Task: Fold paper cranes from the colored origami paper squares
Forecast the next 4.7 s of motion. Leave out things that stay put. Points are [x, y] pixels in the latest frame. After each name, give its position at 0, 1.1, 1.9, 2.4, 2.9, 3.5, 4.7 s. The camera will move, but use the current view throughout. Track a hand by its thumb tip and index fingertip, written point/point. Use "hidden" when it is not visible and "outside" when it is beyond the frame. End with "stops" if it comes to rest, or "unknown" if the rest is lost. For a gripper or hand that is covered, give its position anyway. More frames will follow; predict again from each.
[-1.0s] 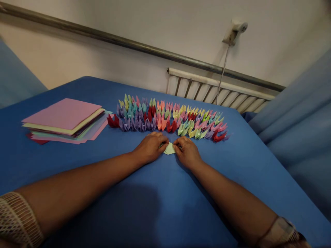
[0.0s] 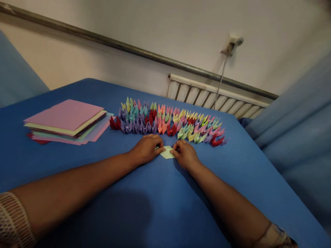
right hand: [172, 151]/[174, 151] [169, 155]/[169, 156] [170, 162]/[165, 156] stops

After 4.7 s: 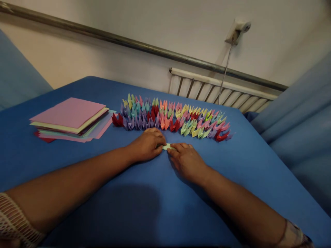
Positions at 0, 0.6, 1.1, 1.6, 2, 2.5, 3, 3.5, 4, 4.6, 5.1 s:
light green folded origami paper: [167, 147] [169, 147] [169, 147] [170, 147] [169, 148] [168, 152] [174, 138] [176, 143] [170, 140] [171, 147] [172, 144]
left hand: [164, 147]/[168, 148] [167, 149]/[168, 149] [167, 144]/[169, 146] [167, 144]/[166, 144] [166, 146]/[166, 147] [169, 151]/[168, 150] [171, 140]/[166, 142] [173, 143]/[168, 143] [171, 141]/[168, 133] [173, 144]/[171, 147] [172, 146]/[169, 141]
right hand: [172, 157]/[166, 150] [173, 148]/[170, 149] [173, 145]/[173, 147] [173, 145]/[171, 144] [172, 148]/[172, 145] [169, 154]/[172, 153] [170, 145]/[172, 142] [170, 148]/[173, 147] [175, 140]/[177, 144] [173, 143]/[177, 148] [175, 140]/[176, 146]

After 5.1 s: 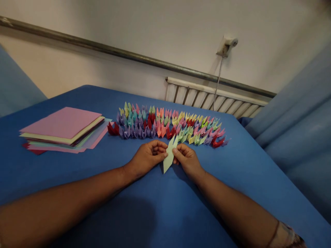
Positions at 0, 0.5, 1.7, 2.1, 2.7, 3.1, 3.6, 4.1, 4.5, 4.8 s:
right hand: [172, 149]/[174, 154] [171, 151]/[175, 151] [172, 156]/[172, 150] [171, 157]/[171, 150] [173, 153]/[173, 152] [172, 151]/[175, 153] [174, 149]/[175, 155] [173, 149]/[177, 148] [174, 149]/[174, 150] [171, 152]/[174, 156]

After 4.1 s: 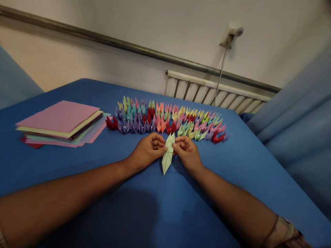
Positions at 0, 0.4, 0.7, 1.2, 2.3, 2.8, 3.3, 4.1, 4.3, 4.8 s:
light green folded origami paper: [169, 152] [168, 151] [170, 152] [167, 155] [170, 149] [168, 140] [167, 145] [168, 149] [168, 149] [168, 151]
right hand: [172, 144]/[176, 143] [173, 144]/[173, 145] [170, 147]/[173, 151] [167, 150]/[171, 154] [171, 145]/[174, 149] [172, 151]/[170, 150] [171, 149]/[175, 145] [172, 148]/[174, 146] [172, 147]/[174, 146] [171, 153]/[171, 148]

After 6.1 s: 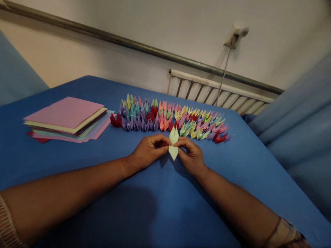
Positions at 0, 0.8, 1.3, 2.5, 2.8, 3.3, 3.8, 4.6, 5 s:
light green folded origami paper: [174, 144] [174, 142] [172, 146] [168, 141] [169, 143] [169, 146] stops
left hand: [173, 148]/[171, 146] [174, 149]/[169, 140] [175, 150]/[166, 151] [173, 145]/[168, 147] [172, 148]/[170, 150] [170, 149]/[171, 151] [170, 150]/[173, 152] [175, 150]/[172, 150] [174, 150]/[173, 148]
right hand: [175, 149]/[174, 147] [174, 146]/[180, 140] [173, 145]/[176, 150] [169, 149]/[172, 153] [176, 145]/[176, 146] [176, 148]/[175, 148] [177, 146]/[175, 148] [177, 144]/[178, 147] [177, 144]/[179, 146]

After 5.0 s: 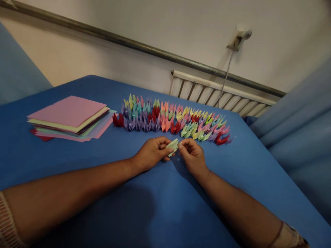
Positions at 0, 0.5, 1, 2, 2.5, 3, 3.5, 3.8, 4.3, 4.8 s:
light green folded origami paper: [173, 147] [173, 147] [172, 143] [171, 144] [171, 147] [172, 149] [173, 154] [175, 152] [174, 153] [173, 160]
left hand: [176, 151]/[175, 149] [177, 151]/[173, 148] [176, 146]/[171, 145] [170, 147]/[172, 146] [169, 148]/[173, 149] [172, 151]/[174, 151] [175, 158]/[172, 160] [177, 157]/[174, 160] [177, 159]/[174, 160] [177, 164]/[176, 163]
right hand: [178, 145]/[180, 147] [177, 145]/[180, 149] [170, 152]/[174, 157] [182, 145]/[180, 144] [179, 149]/[173, 147] [177, 151]/[173, 149] [176, 151]/[176, 153] [178, 149]/[178, 151] [176, 151]/[175, 152] [174, 155]/[178, 157]

